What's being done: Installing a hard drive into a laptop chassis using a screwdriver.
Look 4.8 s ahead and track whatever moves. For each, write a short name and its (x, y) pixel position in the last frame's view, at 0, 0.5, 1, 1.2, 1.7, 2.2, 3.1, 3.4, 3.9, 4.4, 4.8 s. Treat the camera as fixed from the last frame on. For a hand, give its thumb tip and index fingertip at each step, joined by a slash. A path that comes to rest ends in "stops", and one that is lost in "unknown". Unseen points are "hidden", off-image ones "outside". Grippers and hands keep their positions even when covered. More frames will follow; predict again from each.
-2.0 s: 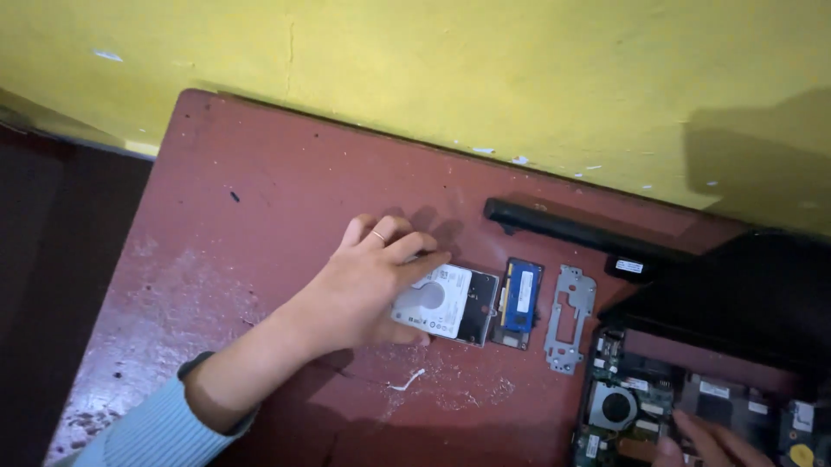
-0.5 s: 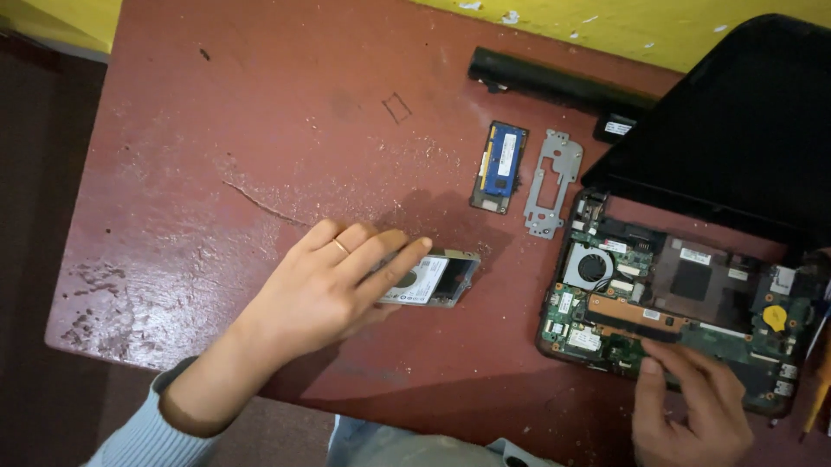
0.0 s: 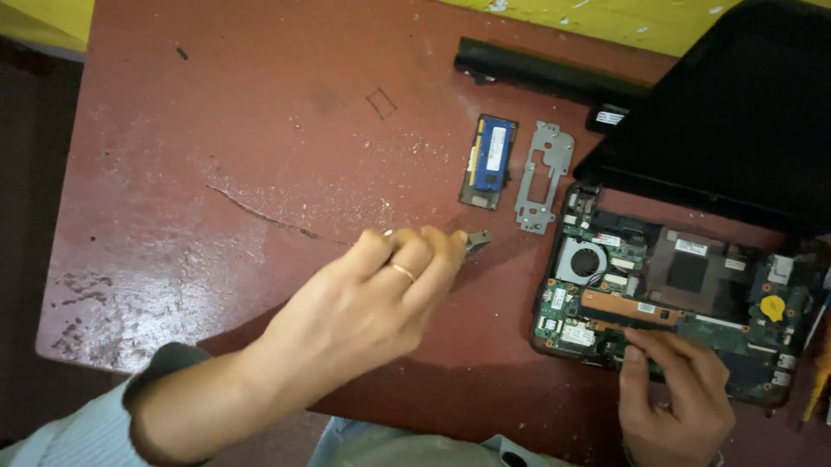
hard drive with white and green label in metal caddy: (467, 243) (491, 267) (414, 288) (426, 292) (431, 341) (436, 337) (359, 225) (356, 217) (373, 214) (575, 290) (791, 383)
left hand: (424, 275)/(450, 228) (431, 315)/(467, 265) (427, 308)/(472, 276) (426, 327)/(413, 240) (393, 340)/(420, 312) (404, 329)/(424, 313) (348, 257)/(347, 242) (346, 252)/(347, 243) (358, 252)/(357, 235) (519, 284)/(525, 265) (700, 350)/(688, 352)
right hand: (633, 343)/(634, 331) (577, 344)/(584, 314) (478, 281)/(461, 268) (485, 274)/(473, 261) (488, 306)/(472, 298) (486, 312)/(474, 299) (476, 303)/(454, 273) (476, 298)/(447, 265) (472, 305)/(441, 282) (637, 336)/(658, 264) (760, 364)/(714, 322)

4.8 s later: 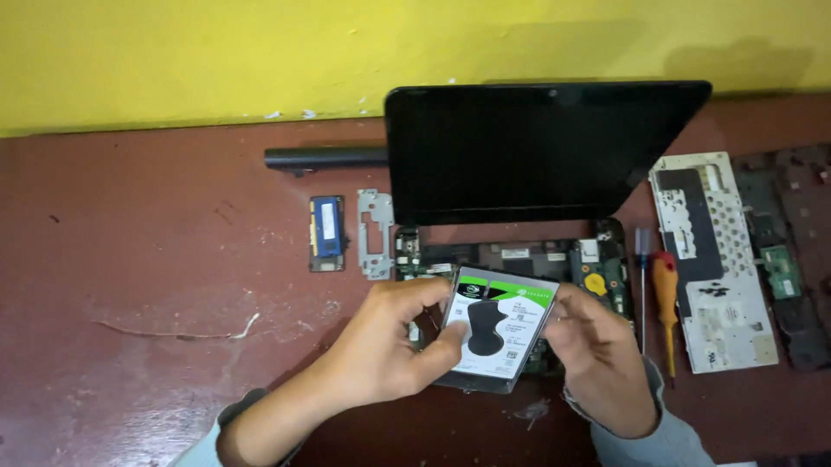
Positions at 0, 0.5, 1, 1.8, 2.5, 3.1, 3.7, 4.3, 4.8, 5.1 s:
hard drive with white and green label in metal caddy: (493, 330) (499, 315) (486, 339) (515, 302) (522, 297) stops
orange screwdriver with red cap: (666, 305) (666, 305) (666, 305) (666, 305) (666, 305) (669, 299) (667, 419) (651, 430) (662, 414) (684, 379)
small screw: hidden (324, 347) (324, 347) hidden hidden hidden (572, 308) (557, 312) (552, 309) (531, 324)
left hand: (465, 325)/(465, 330) (465, 340)/(486, 324) (499, 379)/(507, 366) (306, 355)/(301, 341) (320, 356)/(321, 360) (489, 321)/(486, 331) (562, 314)/(559, 312) (545, 317)/(545, 314) (529, 315)/(540, 316) (553, 345)/(535, 274)
right hand: (546, 324)/(519, 300) (532, 355)/(536, 287) (538, 385)/(539, 372) (587, 297)/(584, 270) (683, 283)/(695, 271) (661, 295)/(682, 262) (717, 400)/(680, 392) (684, 431)/(669, 411) (726, 404)/(656, 392) (768, 408)/(789, 361)

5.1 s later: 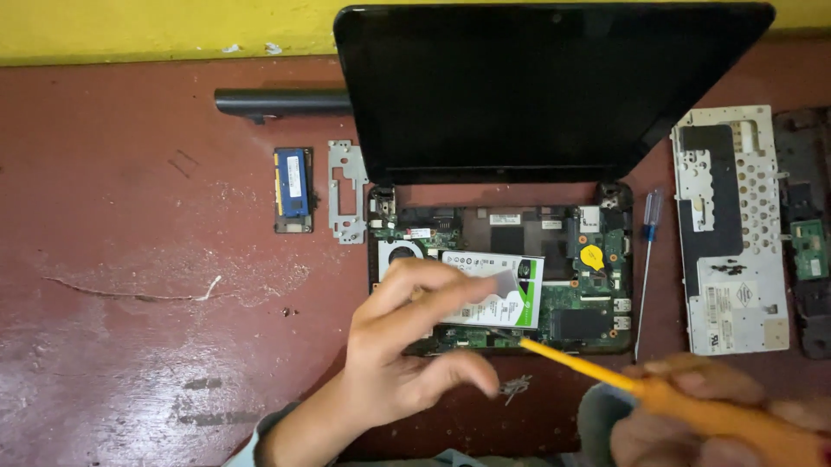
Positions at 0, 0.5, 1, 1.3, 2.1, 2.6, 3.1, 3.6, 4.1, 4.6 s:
hard drive with white and green label in metal caddy: (493, 288) (498, 295) (452, 305) (450, 325) (410, 282) (395, 267) (392, 263) (397, 266) (397, 267) (403, 269)
orange screwdriver with red cap: (662, 396) (780, 358) (704, 392) (687, 397) (651, 336) (602, 272) (596, 263) (604, 270) (603, 277) (610, 284)
small screw: (491, 331) (623, 283) hidden hidden (477, 256) (452, 236) (449, 230) (456, 235) (457, 237) (461, 240)
left hand: (498, 376)/(483, 290) (490, 311)/(487, 258) (446, 308)/(459, 275) (442, 317)/(459, 292) (408, 280)/(420, 259) (389, 260)/(395, 242) (389, 256)/(396, 236) (393, 262)/(399, 239) (392, 263)/(398, 239) (398, 266)/(401, 242)
right hand: (752, 443)/(787, 394) outside (797, 425)/(746, 391) (792, 440)/(776, 405) (758, 371)/(737, 337) (656, 304)/(698, 276) (665, 287)/(700, 261) (679, 302)/(694, 262) (658, 306)/(662, 266) (662, 309)/(667, 265)

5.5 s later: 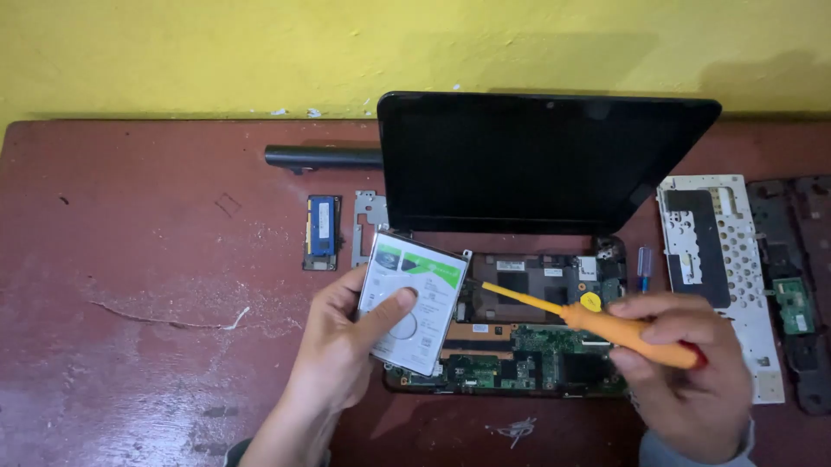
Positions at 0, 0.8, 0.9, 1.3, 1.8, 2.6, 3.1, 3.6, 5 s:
hard drive with white and green label in metal caddy: (412, 302) (434, 292) (430, 292) (417, 298) (417, 298) (417, 298) (417, 298) (428, 287) (391, 312)
orange screwdriver with red cap: (600, 324) (710, 277) (721, 272) (716, 282) (676, 296) (580, 417) (586, 419) (643, 390) (601, 430)
small screw: hidden hidden hidden hidden hidden (362, 384) (413, 367) (504, 339) (453, 387)
left hand: (407, 299)/(414, 280) (430, 298)/(416, 277) (433, 294)/(401, 261) (300, 330)/(293, 314) (298, 335)/(291, 335) (359, 382)/(353, 376) (409, 369)/(404, 365) (432, 324)/(373, 274) (387, 339)/(406, 319)

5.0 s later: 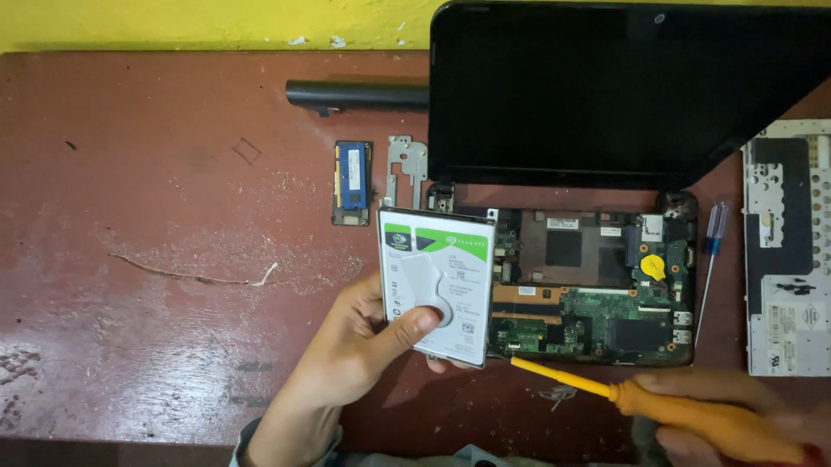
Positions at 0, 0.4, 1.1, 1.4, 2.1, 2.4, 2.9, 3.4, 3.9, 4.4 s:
hard drive with white and green label in metal caddy: (436, 285) (431, 274) (419, 255) (413, 256) (424, 260) (420, 258) (435, 261) (454, 264) (462, 259) (434, 272)
orange screwdriver with red cap: (649, 405) (643, 357) (637, 343) (625, 334) (633, 344) (633, 342) (632, 337) (624, 323) (700, 311) (743, 292)
small screw: (488, 354) (484, 336) (481, 320) (474, 316) (480, 317) (476, 315) hidden hidden hidden hidden
left hand: (434, 316)/(454, 294) (428, 304)/(446, 278) (419, 288)/(438, 264) (413, 289)/(432, 261) (421, 291)/(436, 260) (422, 289)/(439, 257) (435, 291)/(449, 265) (451, 292)/(454, 265) (457, 282)/(426, 268) (310, 299)/(306, 299)
right hand: (685, 427)/(650, 374) (751, 373)/(686, 354) (709, 362)/(680, 336) (685, 392)/(710, 338) (721, 376)/(693, 317) (693, 370)/(695, 309) (690, 353)/(694, 321) (642, 318)/(641, 316) (779, 306)/(755, 302) (730, 260)/(718, 270)

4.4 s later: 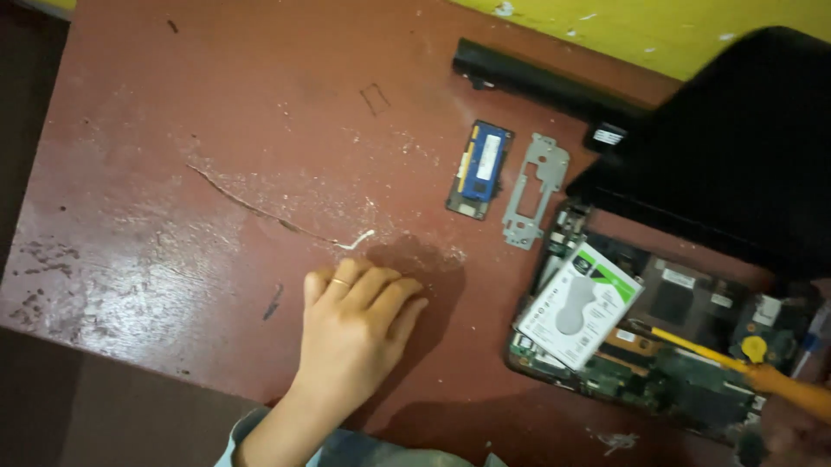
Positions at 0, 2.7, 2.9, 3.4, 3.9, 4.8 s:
hard drive with white and green label in metal caddy: (579, 305) (688, 387) (701, 402) (716, 392) (700, 380) (664, 367)
orange screwdriver with red cap: (760, 376) outside outside outside outside (754, 428)
left hand: (422, 290)/(418, 289) (634, 373)/(672, 375) (634, 377)/(720, 411) (699, 395)/(746, 420) (685, 384)/(737, 404) (649, 352)/(696, 365)
right hand: (757, 344)/(741, 349) outside outside outside outside outside/(806, 432)

